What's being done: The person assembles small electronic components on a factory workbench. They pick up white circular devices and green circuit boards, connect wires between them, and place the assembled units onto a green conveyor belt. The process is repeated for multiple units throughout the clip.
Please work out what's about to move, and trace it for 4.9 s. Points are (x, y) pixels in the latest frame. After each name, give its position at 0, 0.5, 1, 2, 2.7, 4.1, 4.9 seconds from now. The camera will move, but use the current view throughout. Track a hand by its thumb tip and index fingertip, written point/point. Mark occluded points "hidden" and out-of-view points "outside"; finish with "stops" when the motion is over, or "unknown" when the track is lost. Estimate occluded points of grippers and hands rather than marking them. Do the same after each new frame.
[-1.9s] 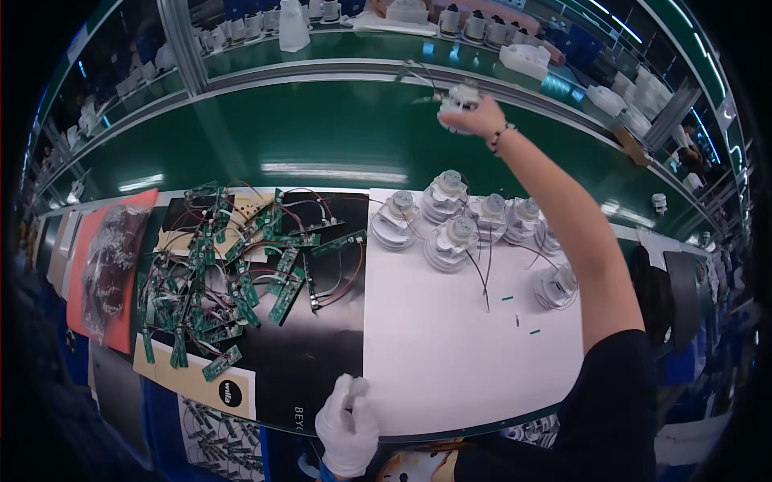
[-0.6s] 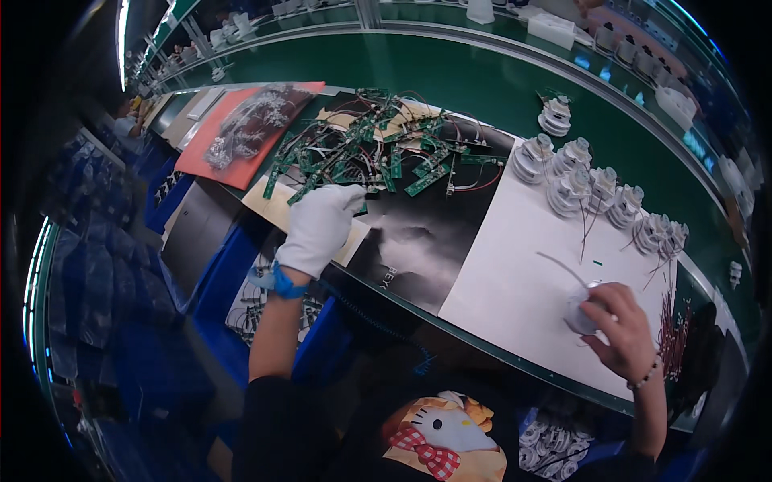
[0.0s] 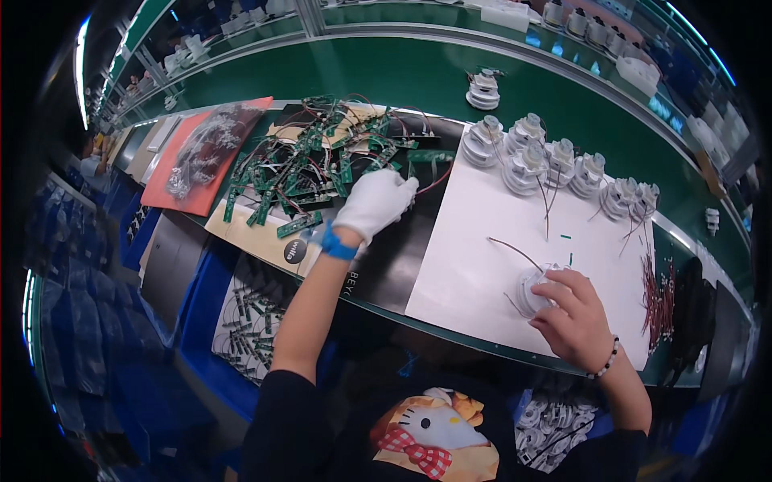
green circuit board pair with wires: (425, 165) (418, 229) (410, 245) (456, 280) (456, 300) (441, 267) (431, 270)
left hand: (415, 185)/(400, 202) (397, 229)/(400, 224) (403, 263)/(405, 253) (469, 301)/(461, 292) (473, 320)/(467, 314) (459, 281)/(457, 276) (448, 285)/(444, 275)
right hand: (537, 323)/(547, 317) (521, 305)/(522, 302) (524, 309)/(529, 302) (539, 293)/(538, 293) (524, 300)/(528, 297) (506, 257)/(510, 252) (490, 287)/(488, 285)

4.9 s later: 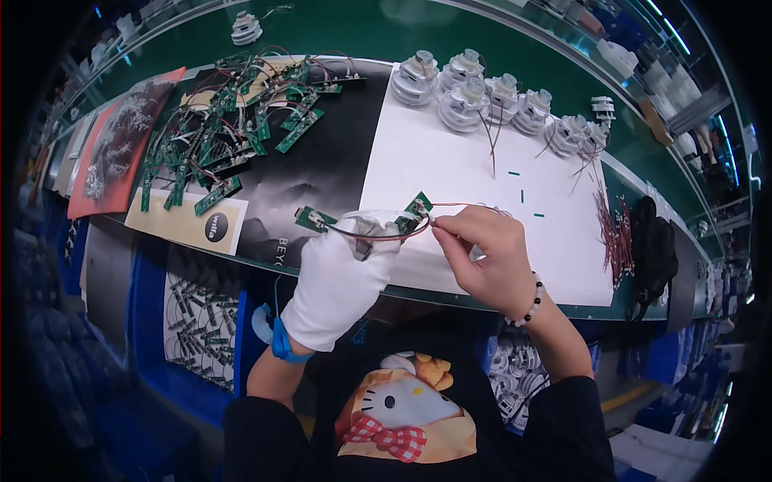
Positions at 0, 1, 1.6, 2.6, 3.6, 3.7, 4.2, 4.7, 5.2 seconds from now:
green circuit board pair with wires: (368, 223) (387, 224) (403, 227) (386, 230) (400, 241) (402, 243) (399, 246) (404, 232) (414, 229)
left hand: (391, 237)/(384, 226) (406, 251)/(407, 229) (415, 267)/(420, 243) (407, 244)/(409, 232) (416, 256)/(416, 248) (418, 257)/(421, 247) (402, 280)/(414, 262) (417, 271)/(432, 256) (422, 240)/(426, 235)
right hand: (441, 233)/(438, 232) (447, 234)/(451, 236) (455, 230)/(457, 226) (445, 248)/(448, 246) (468, 282)/(457, 278) (466, 279)/(459, 274) (449, 274)/(454, 276) (451, 269)/(456, 271) (462, 278)/(460, 269)

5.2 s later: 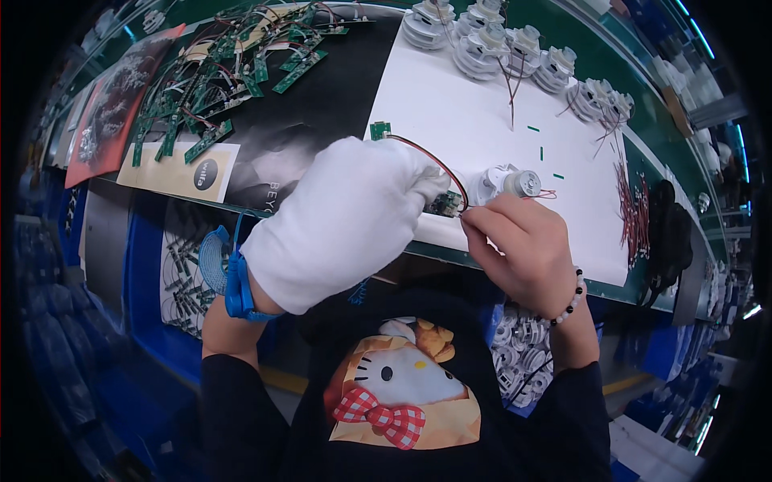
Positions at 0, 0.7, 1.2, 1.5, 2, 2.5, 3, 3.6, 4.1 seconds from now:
white circular motor device: (504, 188) (504, 188) (504, 188) (504, 188) (504, 188) (534, 69) outside (542, 1) (542, 1)
green circuit board pair with wires: (422, 171) (407, 188) (409, 187) (407, 189) (397, 182) (441, 122) outside outside outside
left hand: (432, 181)/(436, 177) (404, 196)/(402, 195) (408, 198)/(398, 202) (408, 201)/(398, 203) (397, 183)/(386, 179) (354, 163)/(340, 140) (333, 196)/(325, 172) (345, 204)/(342, 180) (347, 200)/(347, 175)
right hand: (475, 233)/(474, 220) (446, 224)/(454, 225) (449, 225)/(453, 223) (450, 227)/(448, 224) (485, 236)/(517, 152) (509, 115)/(538, 14) (533, 3)/outside outside outside

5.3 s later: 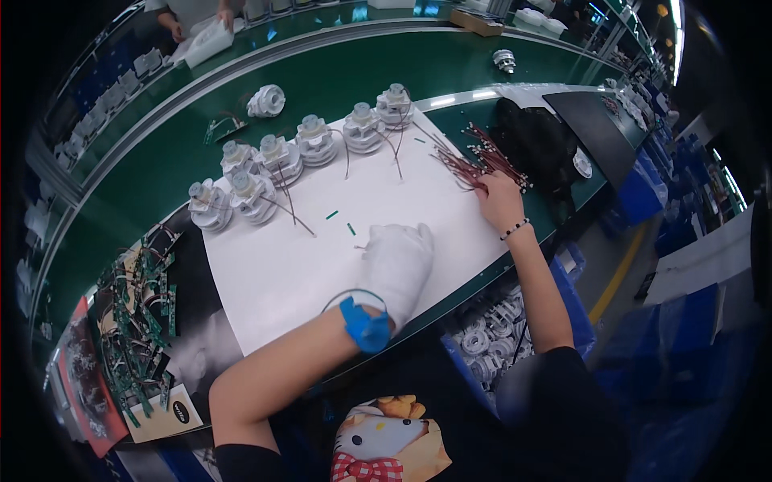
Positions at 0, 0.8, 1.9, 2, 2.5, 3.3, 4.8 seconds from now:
white circular motor device: hidden (269, 343) (280, 344) (279, 345) (280, 346) (281, 346) (288, 342)
red and black connector wire: (473, 178) (453, 198) (318, 341) (317, 340) (309, 341) (310, 348) (342, 332)
left hand: (413, 271)/(418, 236) (299, 344)/(249, 328) (303, 360)/(264, 314) (303, 360)/(263, 315) (301, 361)/(261, 316) (301, 361)/(265, 322) (196, 317)/(185, 305)
right hand: (478, 188)/(479, 184) (454, 220)/(452, 212) (324, 343)/(326, 339) (320, 344)/(323, 340) (312, 345)/(317, 344) (307, 349)/(312, 355) (356, 338)/(347, 339)

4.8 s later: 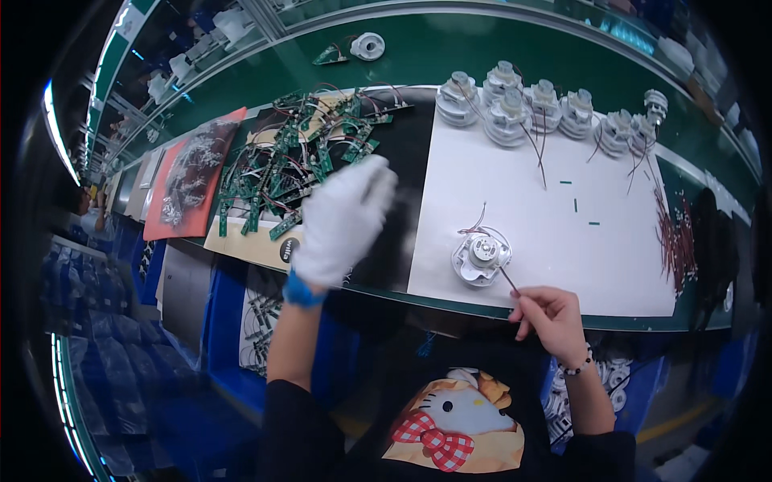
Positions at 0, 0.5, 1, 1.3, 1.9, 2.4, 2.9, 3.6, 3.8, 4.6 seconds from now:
green circuit board pair with wires: hidden (366, 182) (417, 298) (424, 311) (429, 306) (429, 308) (442, 309) (448, 332) (447, 340) (418, 323)
red and black connector wire: (511, 286) (507, 298) (505, 303) (506, 297) (507, 303) (508, 304) (516, 311) (517, 315) (518, 317) (493, 313)
left hand: (390, 182)/(383, 165) (377, 193)/(360, 202) (432, 318)/(429, 323) (438, 337)/(428, 340) (448, 333)/(440, 339) (446, 330)/(442, 334) (459, 336)/(457, 337) (461, 352)/(459, 346) (462, 356)/(464, 344) (433, 340)/(434, 331)
right hand: (521, 299)/(509, 294) (507, 340)/(499, 341) (483, 345)/(478, 343) (474, 327)/(473, 321) (478, 325)/(482, 322) (474, 329)/(477, 325) (482, 329)/(481, 322) (489, 343)/(480, 329) (489, 350)/(479, 328) (458, 231)/(473, 229)

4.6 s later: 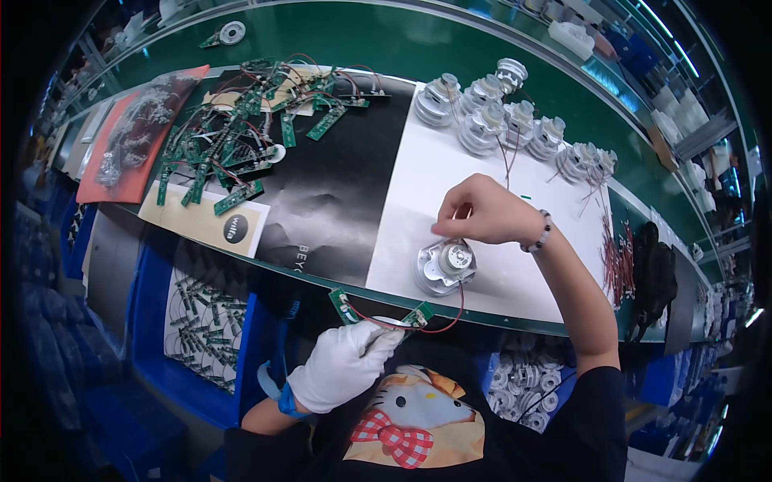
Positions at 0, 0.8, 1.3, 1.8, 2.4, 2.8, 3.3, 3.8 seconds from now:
white circular motor device: (448, 265) (448, 265) (448, 265) (448, 265) (448, 265) (448, 265) (437, 274) (423, 281)
green circuit board pair with wires: (381, 318) (369, 285) (377, 289) (376, 302) (393, 299) (381, 292) (375, 279) (353, 267)
red and black connector wire: (460, 313) (439, 288) hidden hidden hidden hidden (430, 294) (426, 287)
small green circuit board strip: hidden hidden hidden hidden hidden (439, 280) (493, 229) (563, 243)
left hand: (397, 337)/(398, 328) (378, 311)/(378, 306) (379, 311)/(378, 304) (382, 319)/(383, 306) (377, 321)/(388, 305) (388, 308)/(391, 295) (385, 279)/(391, 273) (390, 258)/(394, 257)
right hand: (433, 229)/(445, 229) (438, 247)/(433, 240) (429, 290)/(424, 287) (427, 296)/(432, 289) (430, 302)/(423, 282) (446, 288)/(445, 288) (485, 227)/(482, 226) (569, 254)/(582, 218)

